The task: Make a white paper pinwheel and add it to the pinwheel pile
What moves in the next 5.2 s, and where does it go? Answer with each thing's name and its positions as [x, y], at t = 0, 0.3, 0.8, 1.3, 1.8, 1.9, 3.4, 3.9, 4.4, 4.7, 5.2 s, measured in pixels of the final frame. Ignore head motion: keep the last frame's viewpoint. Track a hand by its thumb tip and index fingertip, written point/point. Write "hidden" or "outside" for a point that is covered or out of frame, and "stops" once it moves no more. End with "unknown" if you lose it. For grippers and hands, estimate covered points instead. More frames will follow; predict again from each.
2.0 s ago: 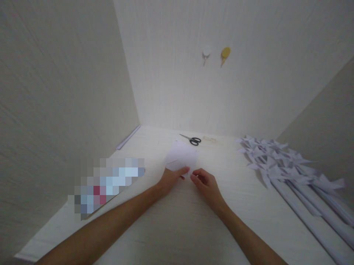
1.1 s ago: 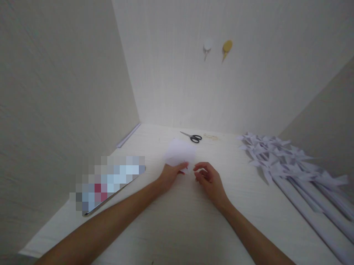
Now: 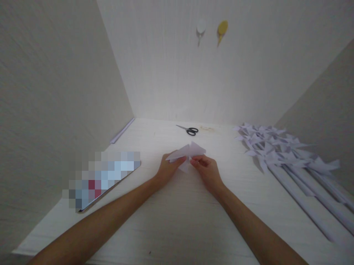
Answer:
white pinwheel paper square: [187, 154] [188, 154] [189, 156] [189, 155] [190, 155] [192, 155] [193, 182] [193, 181] [188, 160] [184, 155] [184, 155]
left hand: [187, 157]/[186, 157] [187, 158]/[187, 159] [189, 160]/[189, 159] [190, 160]/[190, 161] [191, 162]/[192, 164] [193, 166]/[193, 164] [189, 180]/[192, 179] [190, 179]/[194, 176] [187, 158]/[186, 157] [184, 154]/[183, 153] [184, 154]/[183, 153]
right hand: [191, 160]/[191, 160] [191, 160]/[191, 160] [191, 159]/[191, 160] [192, 159]/[191, 160] [193, 159]/[192, 159] [194, 158]/[195, 158] [195, 178]/[198, 162] [193, 178]/[197, 161] [203, 153]/[203, 149] [196, 160]/[197, 162] [196, 161]/[195, 162]

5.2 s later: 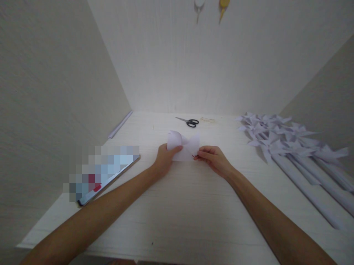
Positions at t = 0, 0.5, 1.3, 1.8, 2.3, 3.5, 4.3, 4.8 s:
white pinwheel paper square: [184, 147] [182, 146] [181, 146] [183, 148] [188, 150] [190, 152] stops
left hand: [183, 146]/[182, 145] [181, 144]/[181, 144] [180, 144]/[180, 142] [184, 147]/[183, 145] [188, 151]/[186, 152] [191, 153]/[190, 153] stops
right hand: [197, 153]/[196, 154] [196, 158]/[195, 150] [200, 154]/[204, 148] [198, 156]/[196, 152] [192, 154]/[194, 154] [194, 152]/[205, 146] stops

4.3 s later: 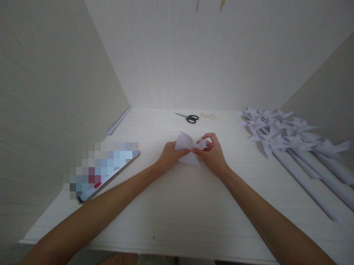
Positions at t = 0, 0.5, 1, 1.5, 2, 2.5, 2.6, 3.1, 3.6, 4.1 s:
white pinwheel paper square: [189, 148] [190, 149] [193, 145] [187, 140] [186, 143] [188, 151] stops
left hand: [191, 150]/[190, 149] [190, 150]/[191, 150] [190, 149]/[190, 148] [182, 139]/[180, 139] [182, 140]/[181, 138] [188, 147]/[187, 147] [188, 147]/[186, 147] [188, 147]/[186, 151] stops
right hand: [193, 150]/[204, 140] [191, 151]/[202, 141] [200, 143]/[207, 137] [195, 148]/[200, 147] [205, 141]/[206, 136] [197, 147]/[194, 149] [200, 142]/[197, 149] [194, 149]/[198, 155] [193, 152]/[197, 156] [192, 152]/[193, 156]

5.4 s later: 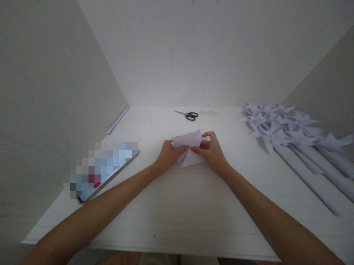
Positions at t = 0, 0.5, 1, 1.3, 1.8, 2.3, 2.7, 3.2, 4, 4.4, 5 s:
white pinwheel paper square: [189, 148] [193, 161] [192, 152] [185, 144] [185, 145] [186, 146] [187, 146] [187, 146] [188, 146] [190, 147] [191, 161]
left hand: [189, 147]/[188, 146] [192, 160]/[192, 159] [190, 152]/[189, 152] [183, 143]/[183, 143] [187, 146]/[185, 148] [189, 148]/[187, 148] [189, 148]/[187, 147] [189, 148]/[187, 147] [190, 150]/[190, 146] [190, 148]/[190, 147] [190, 159]/[193, 154]
right hand: [192, 148]/[203, 138] [196, 161]/[197, 143] [202, 139]/[203, 135] [202, 145]/[203, 141] [194, 145]/[194, 149] [191, 146]/[193, 150] [191, 146]/[193, 149] [191, 146]/[193, 149] [192, 146]/[199, 145] [194, 147]/[203, 133] [195, 158]/[196, 136]

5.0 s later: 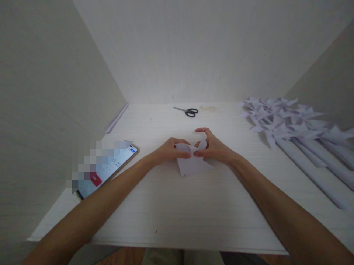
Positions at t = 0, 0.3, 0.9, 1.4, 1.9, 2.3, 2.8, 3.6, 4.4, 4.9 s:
white pinwheel paper square: [192, 158] [193, 163] [193, 161] [186, 137] [181, 135] [180, 135] [180, 134] [180, 134] [188, 139] [189, 138]
left hand: [191, 156]/[194, 151] [191, 161]/[193, 159] [192, 159]/[194, 161] [182, 138]/[183, 134] [179, 134]/[179, 131] [177, 134]/[178, 131] [177, 133]/[179, 131] [177, 133]/[179, 132] [187, 140]/[189, 143] [188, 141]/[190, 142]
right hand: [195, 155]/[196, 132] [196, 159]/[193, 135] [196, 158]/[193, 134] [202, 135]/[200, 129] [189, 148]/[192, 151] [192, 148]/[192, 150] [192, 149]/[191, 148] [194, 144]/[193, 138] [191, 141]/[194, 145] [191, 141]/[193, 145]

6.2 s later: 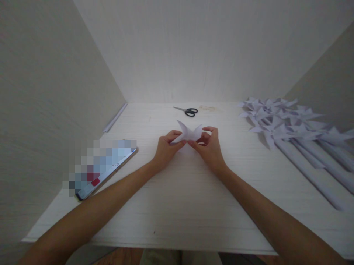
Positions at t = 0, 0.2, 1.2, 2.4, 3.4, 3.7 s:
white pinwheel paper square: [188, 136] [189, 138] [193, 159] [180, 134] [177, 132] [181, 135]
left hand: [187, 141]/[187, 141] [188, 141]/[188, 144] [190, 161]/[191, 159] [178, 135]/[180, 132] [175, 132]/[176, 130] [180, 136]/[182, 134]
right hand: [190, 141]/[203, 130] [190, 141]/[203, 130] [193, 159]/[191, 138] [190, 147]/[191, 148] [195, 146]/[196, 141] [194, 149]/[190, 141]

